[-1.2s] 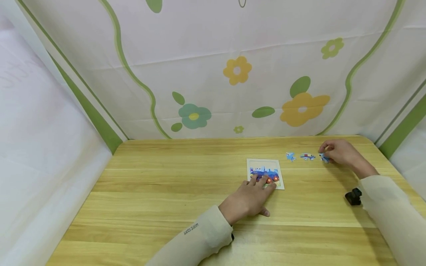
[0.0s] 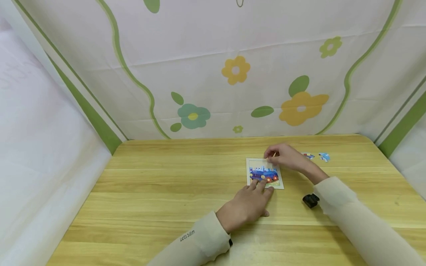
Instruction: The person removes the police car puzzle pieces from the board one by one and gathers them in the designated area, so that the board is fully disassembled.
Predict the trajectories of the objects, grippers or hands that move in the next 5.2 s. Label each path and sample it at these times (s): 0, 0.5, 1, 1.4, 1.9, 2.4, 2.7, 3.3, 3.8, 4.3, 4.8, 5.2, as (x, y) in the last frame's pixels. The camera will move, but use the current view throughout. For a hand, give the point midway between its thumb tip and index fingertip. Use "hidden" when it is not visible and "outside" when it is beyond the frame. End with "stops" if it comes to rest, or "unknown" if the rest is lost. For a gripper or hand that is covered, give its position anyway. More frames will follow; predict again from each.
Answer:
dark blue and white puzzle piece: (254, 171) (254, 171) (254, 171) (255, 171) (255, 171) (255, 171) (254, 171) (255, 171) (260, 167) (272, 163) (288, 160) (293, 163)
right hand: (267, 161) (260, 167) (259, 169) (259, 169) (259, 168) (259, 169) (258, 169) (258, 170) (263, 165) (272, 160) (289, 157) (295, 160)

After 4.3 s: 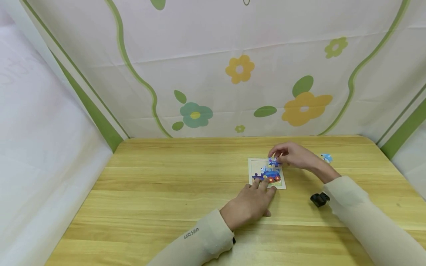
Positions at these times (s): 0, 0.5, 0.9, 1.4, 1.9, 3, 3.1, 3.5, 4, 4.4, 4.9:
dark blue and white puzzle piece: (274, 163) (290, 160) (296, 163) (296, 166) stops
right hand: (274, 160) (291, 158) (297, 161) (296, 164) (296, 164) (297, 164) (297, 164) (297, 164) (297, 165) (297, 164) (287, 164)

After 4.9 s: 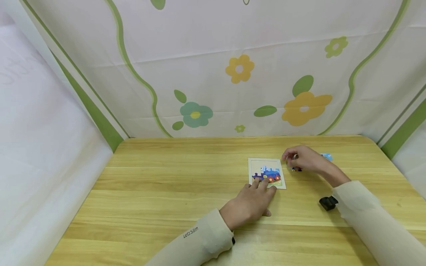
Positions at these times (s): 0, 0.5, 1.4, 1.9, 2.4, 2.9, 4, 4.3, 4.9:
blue puzzle piece with car door: (266, 171) (266, 171) (266, 171) (265, 171) (265, 171) (266, 171) (266, 170) (267, 168) (282, 165)
right hand: (287, 164) (274, 167) (269, 167) (269, 167) (268, 167) (268, 169) (267, 166) (268, 164) (282, 160)

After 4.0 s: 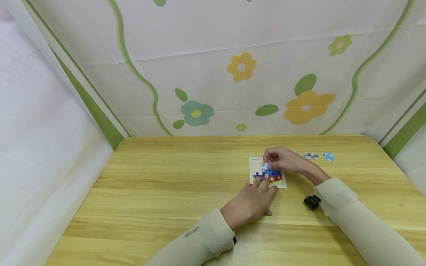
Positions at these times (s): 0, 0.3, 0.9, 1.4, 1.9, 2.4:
blue puzzle piece with car door: (267, 169) (268, 168) (283, 165) (300, 164) (313, 164) (316, 166)
right hand: (268, 166) (269, 164) (284, 159) (303, 158) (316, 158) (318, 161)

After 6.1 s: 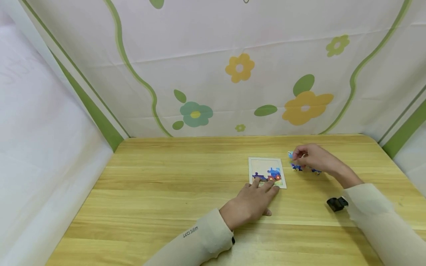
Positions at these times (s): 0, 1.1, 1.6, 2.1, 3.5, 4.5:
blue puzzle piece with car rear: (274, 171) (274, 171) (274, 171) (274, 171) (297, 163) (331, 163)
right hand: (296, 163) (278, 167) (276, 167) (277, 168) (299, 157) (334, 160)

